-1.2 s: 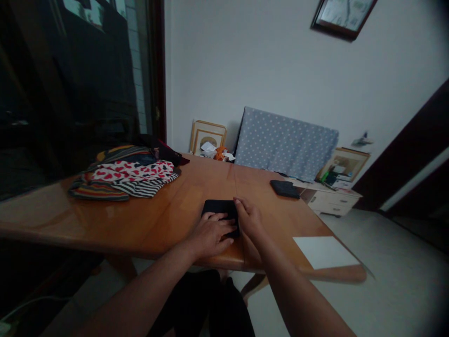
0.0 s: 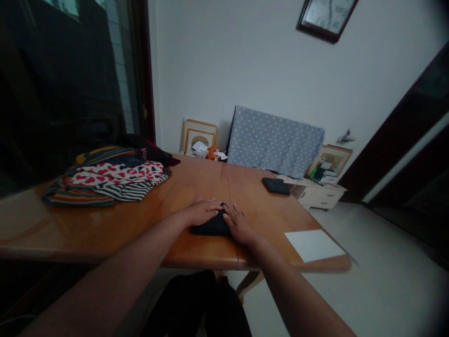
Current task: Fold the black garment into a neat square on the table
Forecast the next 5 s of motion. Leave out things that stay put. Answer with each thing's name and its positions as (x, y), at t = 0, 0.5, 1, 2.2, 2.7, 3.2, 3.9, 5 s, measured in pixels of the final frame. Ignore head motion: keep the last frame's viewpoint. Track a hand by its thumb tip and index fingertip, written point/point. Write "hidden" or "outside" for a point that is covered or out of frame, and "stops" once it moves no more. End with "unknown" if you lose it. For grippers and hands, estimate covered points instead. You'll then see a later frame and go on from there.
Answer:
left hand: (217, 212)/(225, 210) (216, 211)/(224, 211) (217, 211)/(224, 211) (219, 213)/(225, 211) (224, 222)/(227, 211) (224, 225)/(226, 210) (222, 226)/(221, 205) (192, 224)/(187, 215)
right hand: (225, 216)/(223, 206) (246, 223)/(244, 228) (210, 237)/(213, 230) (204, 241)/(199, 237) (243, 211)/(243, 212) (221, 211)/(222, 204) (221, 213)/(225, 204) (251, 210)/(245, 208)

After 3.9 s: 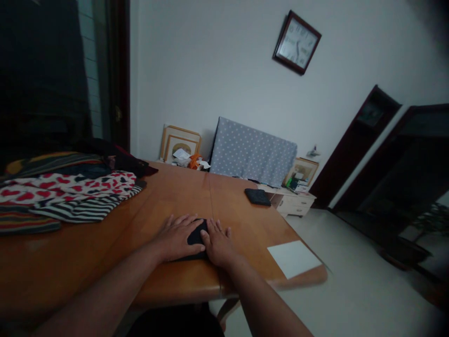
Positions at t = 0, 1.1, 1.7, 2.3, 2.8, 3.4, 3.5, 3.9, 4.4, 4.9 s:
left hand: (203, 248)/(203, 222) (167, 250)/(161, 237) (152, 253)/(158, 245) (155, 255)/(155, 259) (164, 253)/(165, 245) (167, 251)/(168, 244) (170, 247)/(172, 241) (171, 235)/(169, 240) (179, 232)/(172, 242) (195, 231)/(188, 239)
right hand: (202, 233)/(207, 221) (234, 227)/(228, 225) (231, 255)/(231, 247) (231, 256)/(228, 254) (231, 256)/(229, 255) (231, 257)/(228, 255) (231, 257)/(228, 255) (223, 253)/(220, 236) (201, 260)/(197, 240) (193, 267)/(203, 234)

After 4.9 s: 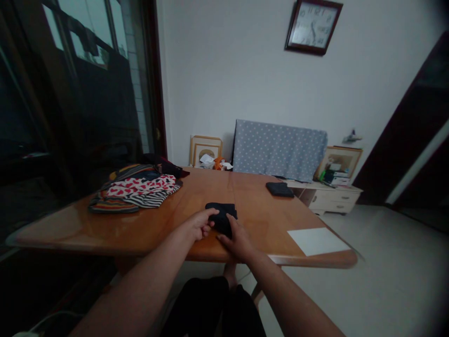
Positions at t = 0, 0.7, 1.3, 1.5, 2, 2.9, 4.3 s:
black garment: (222, 218) (234, 228) (228, 233) (226, 231) (223, 234) (235, 262) (242, 238)
left hand: (220, 210)/(215, 217) (197, 203)/(208, 208) (221, 228)/(223, 222) (218, 227)/(221, 221) (217, 228)/(222, 225) (231, 244)/(240, 236) (238, 233)/(240, 219)
right hand: (221, 237)/(227, 215) (245, 226)/(239, 219) (245, 226)/(237, 228) (257, 222)/(241, 231) (242, 237)/(236, 231) (243, 249)/(238, 246) (252, 239)/(248, 225)

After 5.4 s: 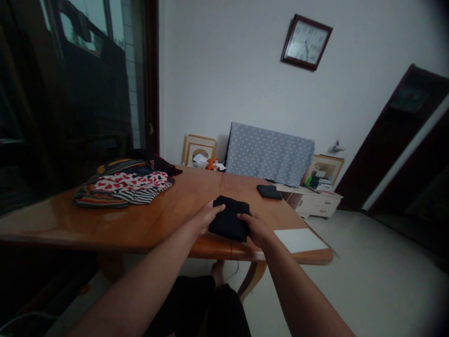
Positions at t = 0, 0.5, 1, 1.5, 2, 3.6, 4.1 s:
left hand: (226, 207)/(226, 203) (225, 214)/(225, 211) (224, 212)/(224, 212) (221, 212)/(223, 213) (221, 207)/(224, 210) (227, 210)/(225, 210) (229, 210)/(227, 206)
right hand: (240, 217)/(236, 211) (238, 217)/(238, 216) (227, 237)/(224, 221) (237, 237)/(228, 222) (235, 240)/(226, 224) (235, 230)/(232, 222) (244, 219)/(249, 210)

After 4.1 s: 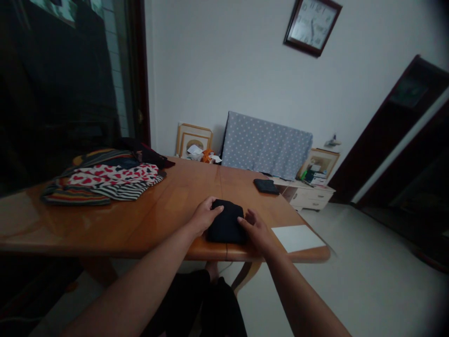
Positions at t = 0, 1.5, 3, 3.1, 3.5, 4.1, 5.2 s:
black garment: (226, 222) (239, 217) (270, 176) (270, 176) (270, 179) stops
left hand: (224, 208)/(222, 204) (232, 207)/(239, 211) (267, 175)/(268, 176) (267, 175)/(268, 176) (267, 179)/(267, 178) (266, 178)/(268, 179) (263, 177)/(262, 178)
right hand: (241, 219)/(246, 208) (245, 214)/(241, 213) (281, 180)/(280, 177) (281, 181)/(280, 178) (281, 184)/(280, 181) (283, 185)/(282, 183) (287, 186)/(287, 186)

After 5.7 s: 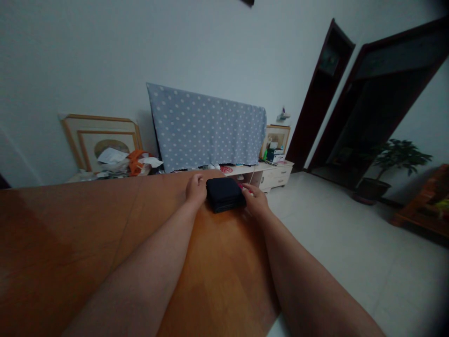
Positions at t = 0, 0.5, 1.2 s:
left hand: (207, 181)/(208, 177) (222, 190)/(222, 186) (224, 188)/(225, 181)
right hand: (242, 191)/(242, 186) (235, 195)/(234, 190) (252, 193)/(249, 190)

